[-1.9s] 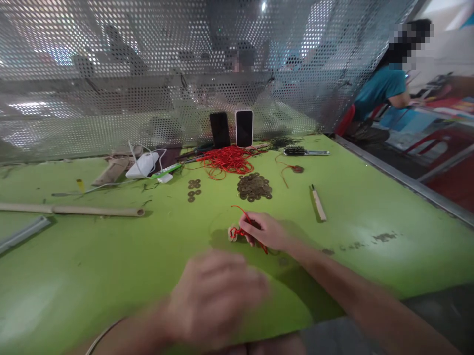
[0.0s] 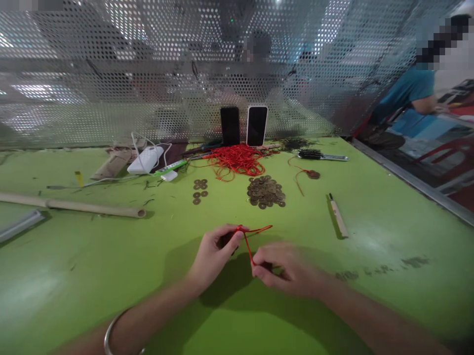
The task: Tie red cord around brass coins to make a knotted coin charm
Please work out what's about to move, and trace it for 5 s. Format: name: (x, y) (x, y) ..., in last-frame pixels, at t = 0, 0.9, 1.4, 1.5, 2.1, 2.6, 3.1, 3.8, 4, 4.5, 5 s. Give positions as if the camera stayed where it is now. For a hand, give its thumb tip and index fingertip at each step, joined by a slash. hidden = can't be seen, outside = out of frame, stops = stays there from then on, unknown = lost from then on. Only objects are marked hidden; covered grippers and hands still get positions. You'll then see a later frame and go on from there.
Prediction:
brass coin charm with red cord: (234, 238) (232, 235) (232, 234) (233, 234) (235, 239) (239, 245) (242, 255) (244, 256) (243, 256) (243, 254) (243, 252)
left hand: (242, 233)/(247, 230) (241, 232)/(248, 229) (238, 229)/(247, 224) (238, 229)/(247, 225) (243, 233)/(250, 231) (251, 245)/(257, 244) (258, 258)/(263, 258) (259, 259)/(262, 260) (259, 259)/(262, 260) (257, 256)/(259, 257) (256, 254)/(258, 255)
right hand: (253, 267)/(259, 277) (270, 294)/(255, 272) (256, 266)/(250, 263) (254, 269)/(250, 269) (253, 266)/(248, 267) (264, 246)/(255, 242) (257, 253)/(251, 252) (258, 253)/(257, 256) (259, 252)/(255, 254) (261, 249)/(251, 244) (258, 251)/(250, 247)

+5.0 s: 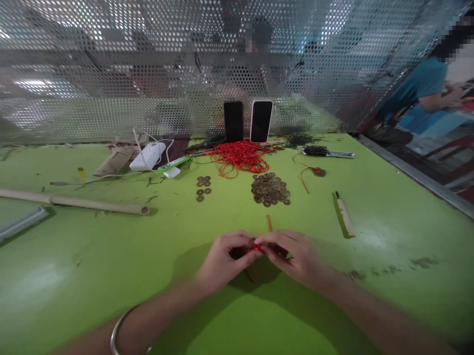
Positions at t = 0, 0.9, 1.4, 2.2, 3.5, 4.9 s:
brass coin charm with red cord: (248, 250) (239, 237) stops
left hand: (262, 253)/(263, 254) (250, 234)/(252, 235) stops
right hand: (264, 250)/(255, 246) (273, 235)/(256, 219) (277, 238)/(253, 219) (266, 234)/(259, 232) (265, 237)/(256, 236) (266, 236)/(258, 236)

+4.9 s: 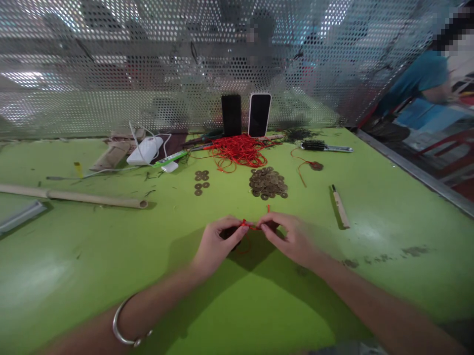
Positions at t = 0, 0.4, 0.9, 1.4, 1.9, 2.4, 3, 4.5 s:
brass coin charm with red cord: (238, 230) (239, 229) (242, 234) (245, 241) (246, 241) (246, 239) (247, 241) (228, 209)
left hand: (248, 228)/(250, 229) (248, 227)/(250, 231) (253, 235)/(255, 238) (258, 242)/(258, 248) (257, 242)/(257, 247) (256, 240)/(257, 246) (255, 241)/(257, 243) (233, 205)/(233, 203)
right hand: (263, 227)/(255, 228) (264, 228)/(254, 227) (261, 230)/(250, 224) (258, 238)/(251, 238) (280, 211)/(275, 209) (258, 230)/(255, 230) (282, 203)/(276, 204) (248, 208)/(250, 201)

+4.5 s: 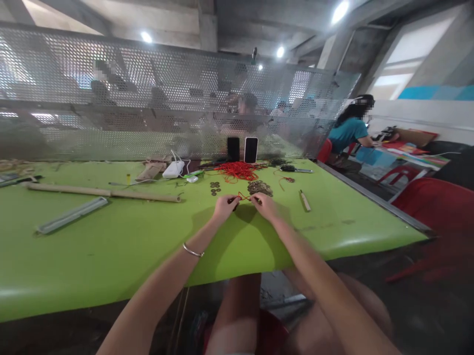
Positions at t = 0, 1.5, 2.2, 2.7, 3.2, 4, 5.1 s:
brass coin charm with red cord: (236, 201) (273, 243) (272, 231) (270, 230) (272, 231) (274, 235) (264, 235)
brass coin: hidden (235, 201) (233, 202) (232, 202) (224, 198) (220, 195) (219, 194)
left hand: (240, 197)/(239, 198) (273, 243)/(272, 244) (276, 237)/(276, 242) (275, 232)/(276, 242) (276, 236)/(276, 243) (278, 242)/(277, 244) (268, 235)/(268, 238)
right hand: (249, 199)/(250, 197) (239, 199)/(233, 200) (232, 196)/(229, 198) (235, 197)/(226, 198) (233, 201)/(225, 201) (226, 202)/(219, 201) unknown

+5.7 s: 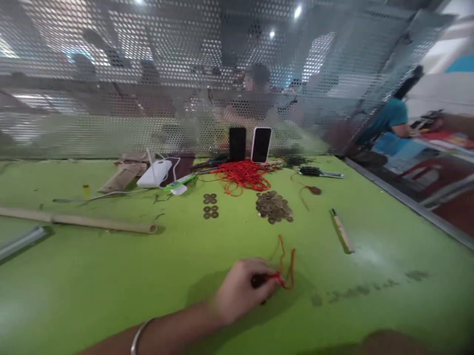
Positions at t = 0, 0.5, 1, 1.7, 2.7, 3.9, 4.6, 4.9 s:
brass coin charm with red cord: (270, 281) (249, 249) (256, 255) (260, 255) (252, 249) (250, 246) (256, 253) (256, 253)
left hand: (280, 279)/(282, 285) (260, 242)/(264, 247) (265, 248)/(268, 252) (267, 254)/(272, 255) (261, 245)/(264, 241) (261, 244)/(263, 242) (268, 254)/(270, 253) (267, 257)/(269, 250)

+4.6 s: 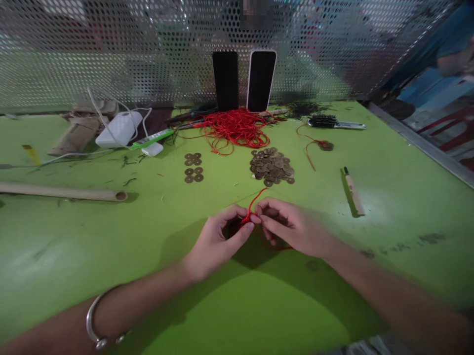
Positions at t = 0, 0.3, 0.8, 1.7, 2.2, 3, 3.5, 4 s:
brass coin charm with red cord: (241, 223) (242, 223) (240, 225) (257, 229) (259, 231) (253, 225) stops
left hand: (255, 224)/(258, 223) (254, 228)/(257, 219) (247, 229)/(250, 226) (252, 236)/(258, 223) (260, 235)/(262, 237) (262, 236)/(258, 224) (255, 231)/(259, 211) (257, 239)/(260, 207)
right hand: (258, 218)/(258, 222) (261, 214)/(260, 219) (258, 224)/(255, 221) (268, 231)/(266, 232) (268, 231)/(267, 233) (267, 217)/(268, 219) (262, 218)/(265, 207) (261, 216)/(265, 205)

